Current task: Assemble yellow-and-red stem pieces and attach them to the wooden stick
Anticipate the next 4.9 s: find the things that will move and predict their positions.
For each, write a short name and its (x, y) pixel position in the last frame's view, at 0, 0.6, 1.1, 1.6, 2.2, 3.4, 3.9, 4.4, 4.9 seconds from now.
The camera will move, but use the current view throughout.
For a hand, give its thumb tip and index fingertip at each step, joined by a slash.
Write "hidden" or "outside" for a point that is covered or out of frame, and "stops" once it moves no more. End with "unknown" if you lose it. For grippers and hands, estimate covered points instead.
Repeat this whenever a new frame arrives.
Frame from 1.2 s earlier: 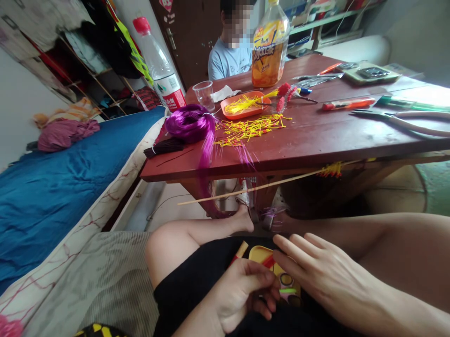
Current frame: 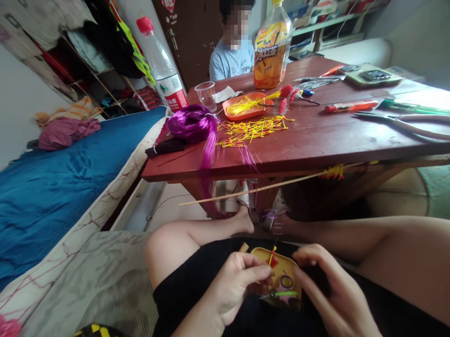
yellow-and-red stem piece: (272, 256) (272, 255) (273, 267) (265, 257) (261, 238) (265, 237) (269, 239) (268, 234) (265, 232)
left hand: (275, 268)/(274, 276) (271, 278)/(273, 278) (268, 293)/(276, 291) (265, 266)/(268, 279) (271, 264)/(282, 271) (265, 251)/(275, 262) (263, 251)/(276, 262) (266, 239)/(268, 246) (263, 241)/(274, 250)
right hand: (293, 268)/(287, 259) (298, 304)/(262, 276) (299, 316)/(268, 310) (262, 252)/(266, 265) (258, 236)/(260, 244) (268, 234)/(271, 245) (261, 233)/(271, 239) (282, 253)/(270, 254) (266, 226)/(267, 237)

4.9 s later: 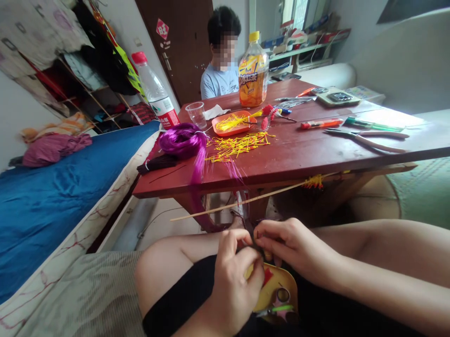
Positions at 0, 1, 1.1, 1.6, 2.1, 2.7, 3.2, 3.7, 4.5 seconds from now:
yellow-and-red stem piece: (255, 245) (256, 243) (257, 241) (261, 240) (259, 241) (258, 244) (263, 251) (259, 248) hidden
left hand: (254, 254)/(265, 264) (258, 263)/(271, 266) (257, 259)/(267, 263) (256, 255)/(268, 265) (258, 261)/(268, 266) (263, 255)/(266, 260) (260, 255)/(264, 265) (260, 260)/(271, 271) (275, 266)/(272, 275)
right hand: (256, 239)/(258, 251) (248, 238)/(259, 248) (249, 237)/(260, 245) (252, 230)/(262, 241) (250, 231)/(260, 242) (268, 247)/(259, 256) (265, 246)/(258, 252) (255, 242)/(261, 254) (270, 254)/(268, 271)

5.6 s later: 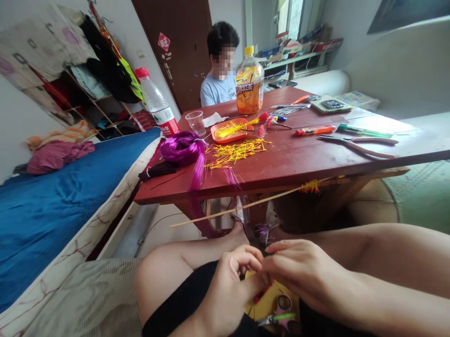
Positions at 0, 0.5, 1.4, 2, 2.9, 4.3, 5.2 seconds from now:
yellow-and-red stem piece: hidden (262, 263) (259, 256) (264, 275) (263, 277) (264, 275) (266, 271)
left hand: (272, 277)/(269, 284) (255, 267)/(265, 278) (256, 259)/(265, 267) (255, 274)/(261, 275) (258, 279)/(262, 289) (263, 263)/(263, 271) (268, 280)/(265, 283)
right hand: (271, 268)/(265, 280) (257, 263)/(258, 256) (266, 258)/(261, 266) (263, 274)/(270, 281) (263, 285)/(269, 290) (267, 273)/(266, 285) (274, 271)/(265, 280)

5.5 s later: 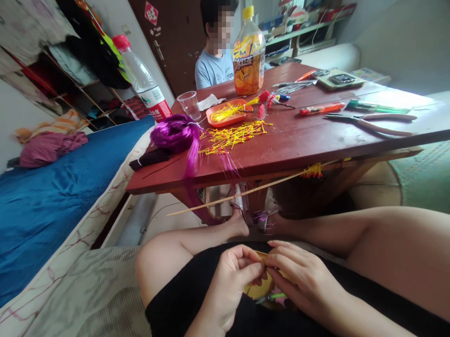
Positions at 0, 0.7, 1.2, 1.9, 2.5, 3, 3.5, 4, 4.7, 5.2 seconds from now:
yellow-and-red stem piece: (264, 262) (266, 263) (266, 261) (262, 260) (263, 266) (262, 268) (262, 267) (262, 271) (263, 280) (262, 288)
left hand: (268, 265)/(261, 265) (270, 267)/(263, 269) (266, 261)/(269, 275) (256, 262)/(265, 273) (265, 280)/(274, 287) (273, 278)/(277, 293) (268, 281)/(270, 285) (258, 261)/(263, 273) (258, 273)/(264, 285) (255, 271)/(263, 284)
right hand: (271, 263)/(263, 272) (273, 273)/(267, 284) (268, 264)/(270, 275) (266, 258)/(262, 271) (263, 260)/(267, 279) (263, 270)/(262, 280) (261, 268)/(261, 283) (270, 278)/(263, 284) (275, 291)/(265, 300) (261, 290)/(270, 310)

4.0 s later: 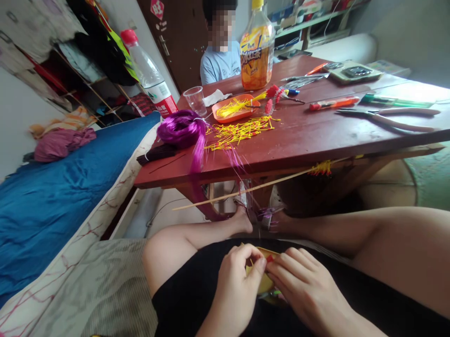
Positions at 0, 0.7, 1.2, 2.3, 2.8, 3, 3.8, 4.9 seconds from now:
yellow-and-red stem piece: (266, 266) (268, 275) (267, 282) (272, 277) (281, 278) (277, 279) (269, 274) (280, 277)
left hand: (263, 256)/(267, 268) (263, 267)/(268, 280) (260, 266)/(267, 279) (265, 269)/(265, 290) (271, 265)/(269, 284) (270, 263)/(269, 285) (268, 261)/(271, 284) (270, 258)/(265, 276)
right hand: (275, 273)/(268, 278) (280, 286)/(269, 293) (266, 284)/(274, 303) (273, 271)/(282, 293) (275, 286)/(273, 288) (274, 280)/(271, 282) (275, 276)/(271, 286) (271, 278)/(269, 283)

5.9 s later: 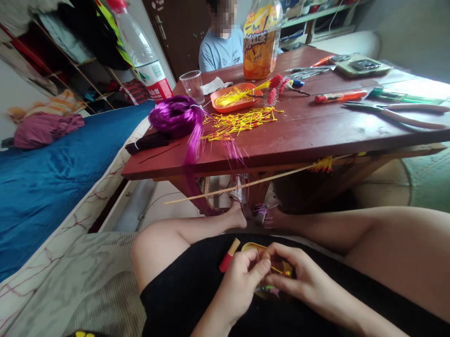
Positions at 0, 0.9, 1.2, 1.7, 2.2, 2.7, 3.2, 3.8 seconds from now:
yellow-and-red stem piece: (281, 271) (254, 265) (256, 267) (249, 266) (249, 266) (265, 277) (266, 274) (259, 258)
green-handled craft tool: (268, 287) (268, 287) (264, 289) (286, 291) (321, 294) (300, 296) (292, 295) (275, 283)
left hand: (273, 256)/(268, 271) (249, 257)/(244, 271) (250, 257)/(245, 271) (243, 258)/(239, 273) (241, 258)/(239, 276) (265, 272)/(273, 285) (268, 273)/(269, 289) (253, 260)/(261, 276)
right hand: (265, 272)/(266, 265) (274, 264)/(265, 264) (268, 281)/(267, 287) (277, 292)/(265, 283) (312, 288)/(297, 279) (269, 271)/(268, 285) (272, 268)/(271, 282) (281, 286)/(265, 283)

